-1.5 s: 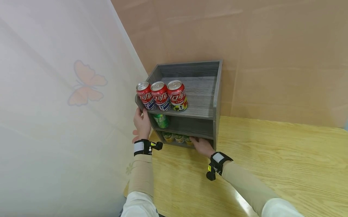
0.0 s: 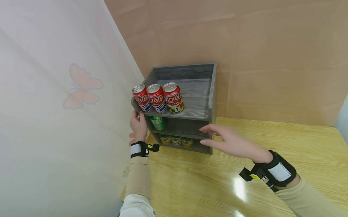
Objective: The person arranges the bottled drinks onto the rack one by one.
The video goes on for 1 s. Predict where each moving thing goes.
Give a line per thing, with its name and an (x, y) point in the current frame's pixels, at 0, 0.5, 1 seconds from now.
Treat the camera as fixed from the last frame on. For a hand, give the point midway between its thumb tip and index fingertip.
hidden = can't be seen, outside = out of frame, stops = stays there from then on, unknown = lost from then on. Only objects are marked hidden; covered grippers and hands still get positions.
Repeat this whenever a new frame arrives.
right hand: (205, 136) (222, 103) (234, 80)

